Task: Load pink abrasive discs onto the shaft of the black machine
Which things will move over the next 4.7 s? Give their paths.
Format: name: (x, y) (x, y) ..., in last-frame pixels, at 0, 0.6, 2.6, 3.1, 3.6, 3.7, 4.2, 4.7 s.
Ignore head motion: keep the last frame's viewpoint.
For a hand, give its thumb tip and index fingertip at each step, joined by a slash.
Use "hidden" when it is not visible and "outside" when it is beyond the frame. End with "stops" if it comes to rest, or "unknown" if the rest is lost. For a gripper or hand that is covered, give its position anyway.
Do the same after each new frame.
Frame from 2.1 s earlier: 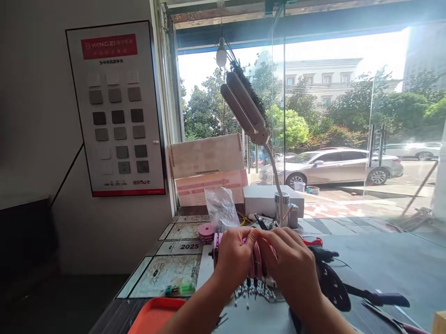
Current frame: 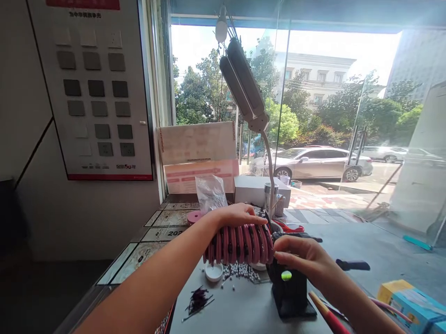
right hand: (274, 255)/(273, 259) (275, 257)/(279, 264) (244, 318)/(239, 321) (268, 251)/(263, 252) (268, 250)/(264, 252) (267, 251)/(263, 253) (268, 246)/(264, 249) (264, 247)/(262, 252)

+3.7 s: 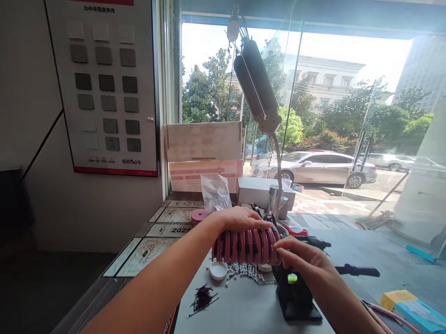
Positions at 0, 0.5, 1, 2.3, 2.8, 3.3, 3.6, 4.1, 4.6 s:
left hand: (275, 227)/(263, 228) (274, 224)/(260, 232) (274, 224)/(261, 231) (273, 224)/(259, 232) (274, 227)/(261, 231) (272, 224)/(258, 231) (272, 225)/(258, 231) (271, 217)/(262, 225) (268, 223)/(260, 230)
right hand: (278, 250)/(273, 252) (280, 245)/(274, 248) (275, 246)/(272, 251) (277, 253)/(285, 262) unknown

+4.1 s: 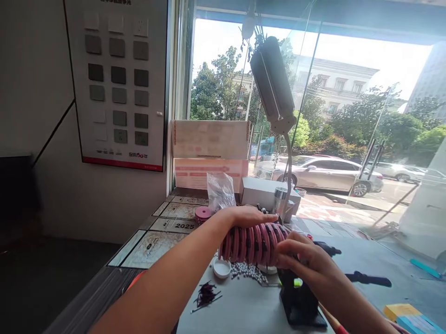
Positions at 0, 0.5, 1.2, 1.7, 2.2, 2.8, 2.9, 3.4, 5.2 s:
left hand: (281, 218)/(269, 226) (277, 224)/(268, 230) (278, 225)/(267, 229) (265, 221)/(261, 227) (264, 222)/(260, 229) (266, 221)/(260, 232) (267, 221)/(260, 232) (268, 218)/(261, 226) (268, 221)/(259, 227)
right hand: (276, 254)/(276, 264) (277, 256)/(277, 265) (266, 278)/(267, 286) (249, 278)/(241, 277) (270, 286)/(267, 293) (246, 248)/(248, 256) (246, 249)/(247, 258) (244, 253)/(246, 264) (240, 272)/(238, 282)

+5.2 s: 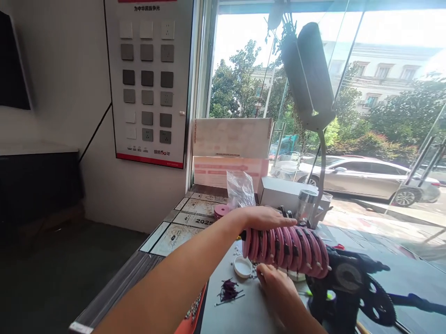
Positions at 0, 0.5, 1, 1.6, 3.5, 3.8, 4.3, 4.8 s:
row of pink discs: (284, 249) (280, 244) (278, 244) (274, 239) (284, 243) (287, 252) (285, 251) (265, 244)
left hand: (299, 221)/(286, 227) (300, 223)/(285, 230) (299, 222)/(286, 229) (300, 224)/(286, 232) (300, 228)/(286, 221) (302, 228)/(286, 225) (302, 226)/(285, 226) (302, 210)/(290, 227)
right hand: (262, 269)/(259, 278) (317, 249)/(319, 261) (286, 248)/(290, 263) (262, 256)/(266, 264) (267, 271)/(270, 273) (263, 286)/(257, 284) (261, 274)/(253, 281) (262, 238)/(265, 252)

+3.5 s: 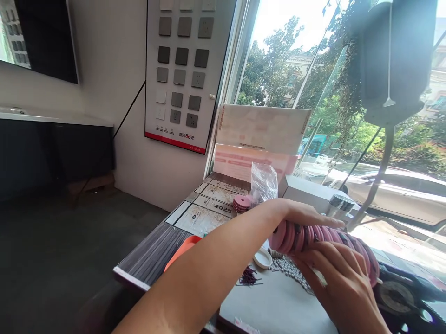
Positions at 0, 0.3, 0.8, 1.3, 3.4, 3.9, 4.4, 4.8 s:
row of pink discs: (317, 241) (320, 251) (319, 249) (299, 238) hidden (291, 236) (321, 248) (324, 253)
left hand: (346, 230)/(321, 221) (348, 230)/(320, 224) (349, 228)/(319, 225) (359, 210)/(329, 226) unknown
right hand: (303, 264)/(305, 266) (281, 277)/(274, 274) (282, 266)/(271, 271) (306, 230)/(306, 245) (293, 237)/(286, 247) (293, 240)/(290, 251) (303, 278)/(299, 280) (291, 270)/(285, 267)

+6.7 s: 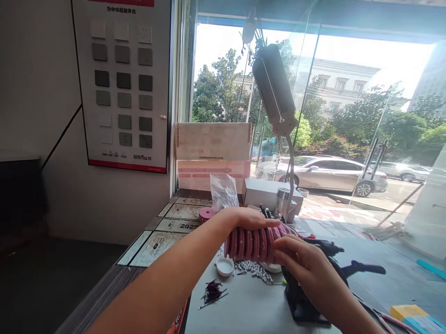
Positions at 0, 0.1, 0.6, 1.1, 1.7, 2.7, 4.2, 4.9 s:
right hand: (274, 251)/(273, 259) (274, 251)/(273, 260) (276, 256)/(276, 263) (268, 271)/(267, 277) (262, 275)/(252, 281) (268, 243)/(269, 253) (269, 249)/(268, 256) (270, 252)/(273, 262)

